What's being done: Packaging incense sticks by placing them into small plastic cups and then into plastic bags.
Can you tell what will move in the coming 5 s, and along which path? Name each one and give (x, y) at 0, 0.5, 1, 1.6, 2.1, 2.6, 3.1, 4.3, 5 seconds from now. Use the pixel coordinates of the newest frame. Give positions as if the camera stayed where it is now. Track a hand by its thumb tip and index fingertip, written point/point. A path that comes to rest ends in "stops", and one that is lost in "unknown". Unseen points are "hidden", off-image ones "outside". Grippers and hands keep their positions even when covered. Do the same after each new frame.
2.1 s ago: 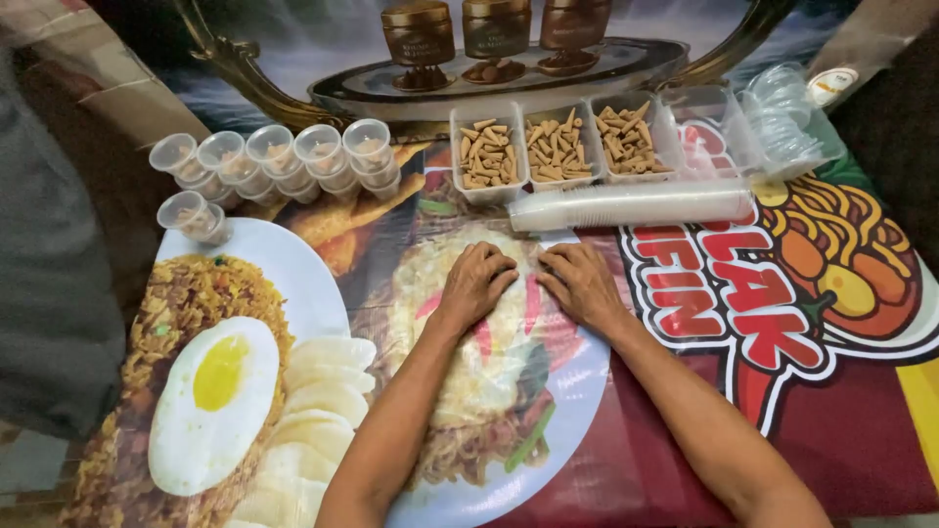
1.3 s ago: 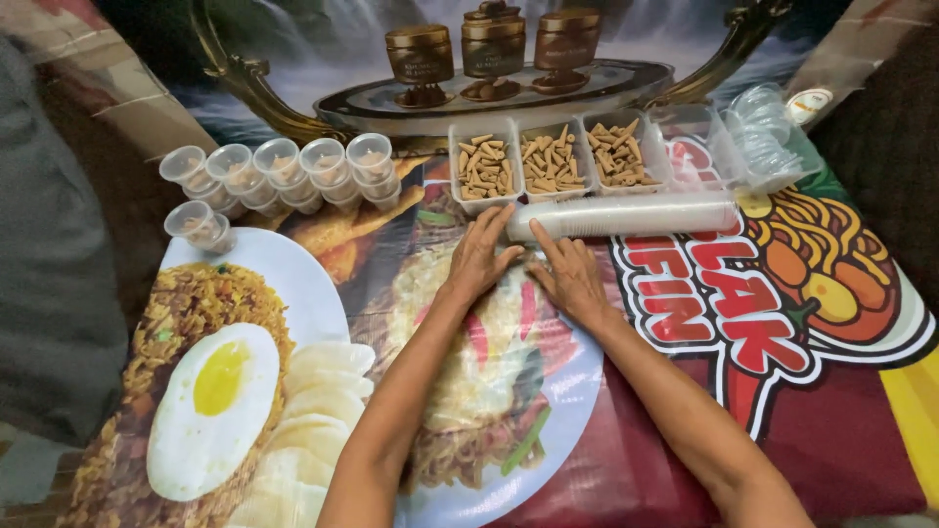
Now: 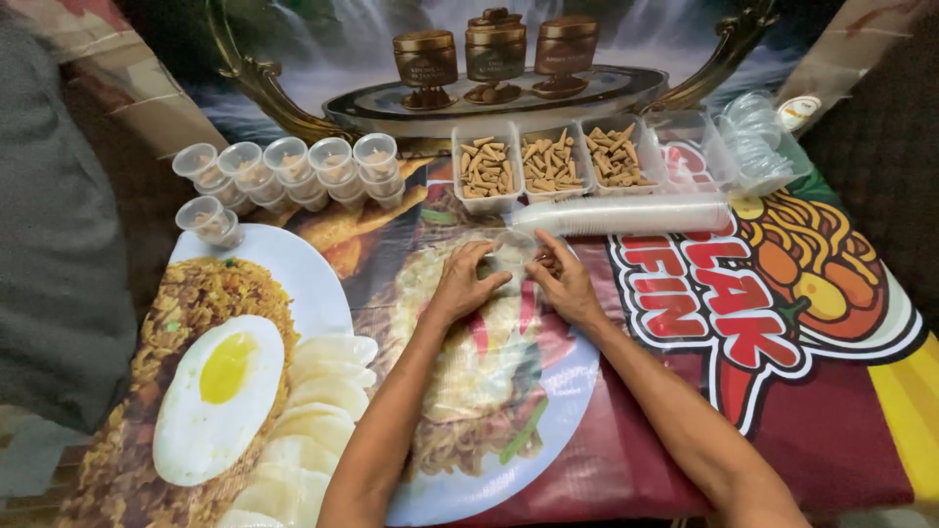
brown incense cone: hidden hidden hidden hidden hidden (609, 146) (505, 260) stops
right hand: (531, 268)/(538, 231) (523, 271)/(533, 234) (522, 270)/(526, 240) (610, 166)/(619, 150) (602, 165)/(603, 153) (604, 150)/(605, 142) (508, 259)/(516, 254) (525, 271)/(529, 252) (542, 178)/(545, 163)

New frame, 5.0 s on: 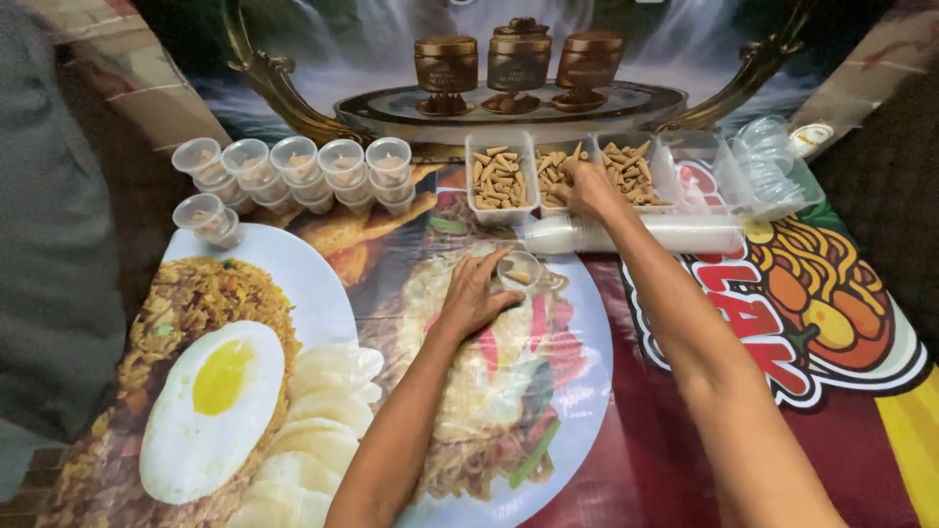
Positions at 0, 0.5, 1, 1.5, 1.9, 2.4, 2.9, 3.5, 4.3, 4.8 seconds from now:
small clear plastic cup: (518, 271) (519, 272) (518, 273) (517, 270) (516, 272) (515, 271) (503, 266) (478, 254) stops
brown incense cone: hidden (559, 174) (524, 264) (514, 274) (514, 276) hidden hidden hidden hidden hidden
left hand: (522, 302)/(508, 249) (522, 302)/(508, 251) (523, 303)/(511, 251) (520, 299)/(505, 244) (523, 302)/(507, 248) (520, 296)/(517, 244) (516, 292)/(490, 247) (491, 277)/(459, 241) stops
right hand: (556, 192)/(559, 176) (556, 182)/(554, 174) (530, 265)/(530, 255) (540, 285)/(538, 258) (536, 285)/(536, 262) (535, 289)/(536, 263) (536, 283)/(534, 265) (493, 201)/(492, 191) stops

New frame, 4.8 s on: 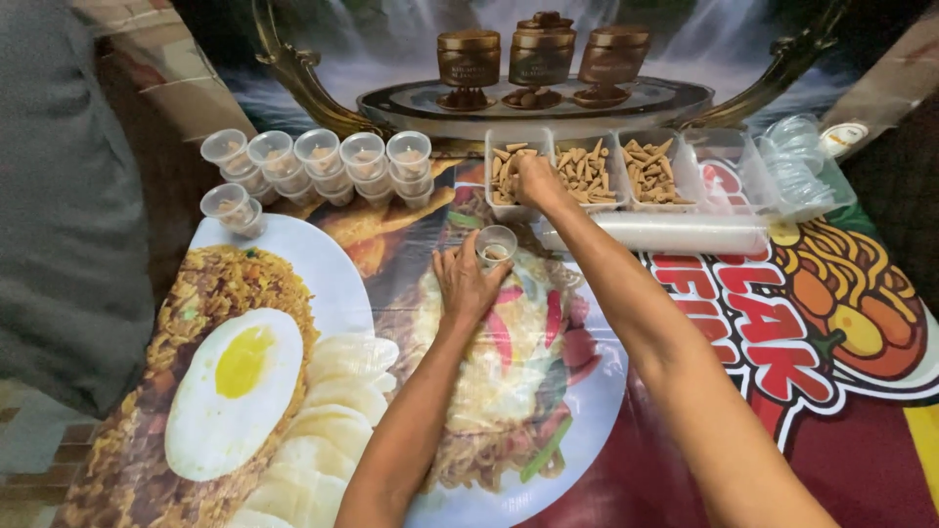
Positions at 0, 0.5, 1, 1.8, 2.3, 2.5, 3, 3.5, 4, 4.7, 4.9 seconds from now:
small clear plastic cup: (496, 246) (495, 246) (496, 246) (499, 248) (499, 252) (499, 252) (499, 251) (498, 253) (498, 252) (515, 258) (528, 265)
brown incense cone: hidden hidden (503, 160) (500, 253) (499, 256) (499, 256) hidden hidden hidden hidden hidden
brown incense cone: hidden hidden hidden hidden hidden hidden hidden hidden (508, 180) (518, 263) (529, 270)
left hand: (509, 270)/(478, 232) (508, 271)/(477, 232) (507, 270)/(478, 231) (506, 272)/(481, 230) (516, 274)/(486, 233) (516, 274)/(486, 234) (511, 276)/(486, 234) (513, 276)/(486, 234) (514, 278)/(486, 237) (522, 288)/(504, 238) (530, 295)/(517, 242)
right hand: (512, 188)/(506, 183) (507, 190)/(506, 178) (503, 179)/(501, 177) (526, 251)/(520, 230) (519, 265)/(524, 243) (520, 264)/(525, 242) (521, 207)/(522, 189) (497, 188)/(499, 180) (506, 183)/(507, 184) (544, 267)/(538, 248) (547, 278)/(546, 246)

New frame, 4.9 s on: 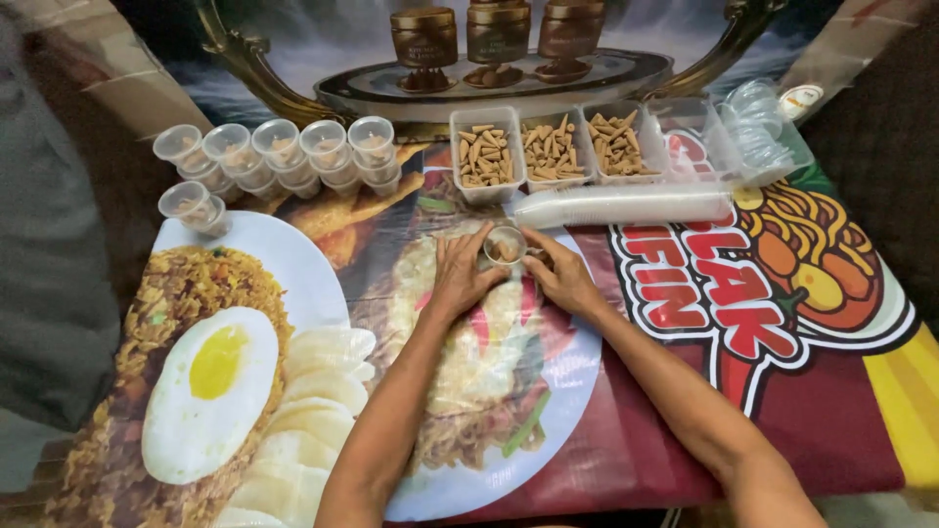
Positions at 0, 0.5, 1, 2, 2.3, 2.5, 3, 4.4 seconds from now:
right hand: (523, 258)/(520, 226) (525, 262)/(530, 236) (523, 262)/(529, 236) (651, 128)/(654, 131) (676, 122)/(680, 116) (686, 130)/(690, 124) (679, 135)/(679, 121) (682, 131)/(677, 115)

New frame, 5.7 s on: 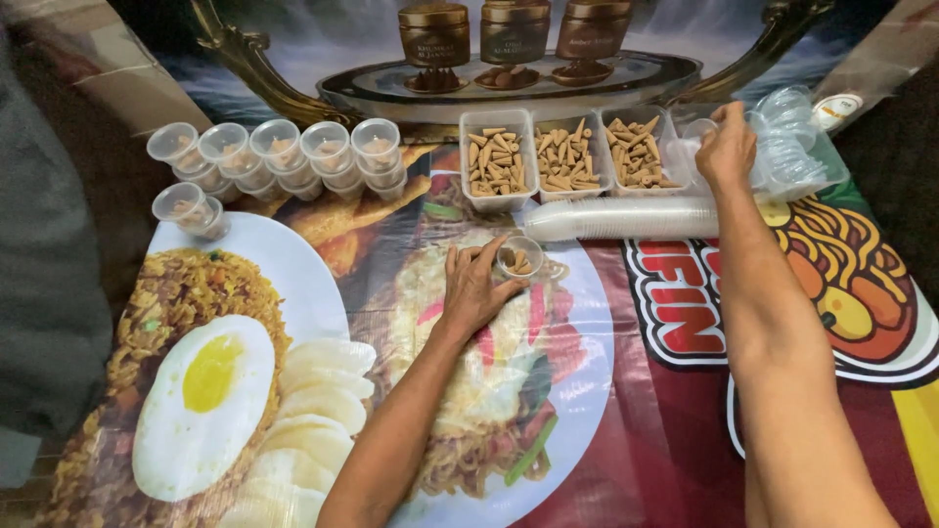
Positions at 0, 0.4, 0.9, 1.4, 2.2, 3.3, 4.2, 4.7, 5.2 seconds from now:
small clear plastic cup: (518, 258) (517, 259) (518, 259) (521, 271) (520, 287) stops
round clear plastic lid: (700, 133) (705, 137) (708, 127) (639, 166) (520, 257) (521, 268) (523, 266) (524, 256) (527, 264)
left hand: (527, 286)/(503, 236) (526, 286)/(503, 236) (524, 287)/(503, 234) (526, 308)/(504, 241) (505, 260)/(495, 240) (510, 270)/(505, 249) stops
right hand: (712, 134)/(717, 120) (703, 132)/(713, 127) (720, 139)/(722, 109) (666, 174)/(671, 165) (537, 265)/(545, 258) (534, 261)/(528, 251) (536, 264)/(534, 243) (547, 250)/(538, 243) (541, 259)/(533, 242)

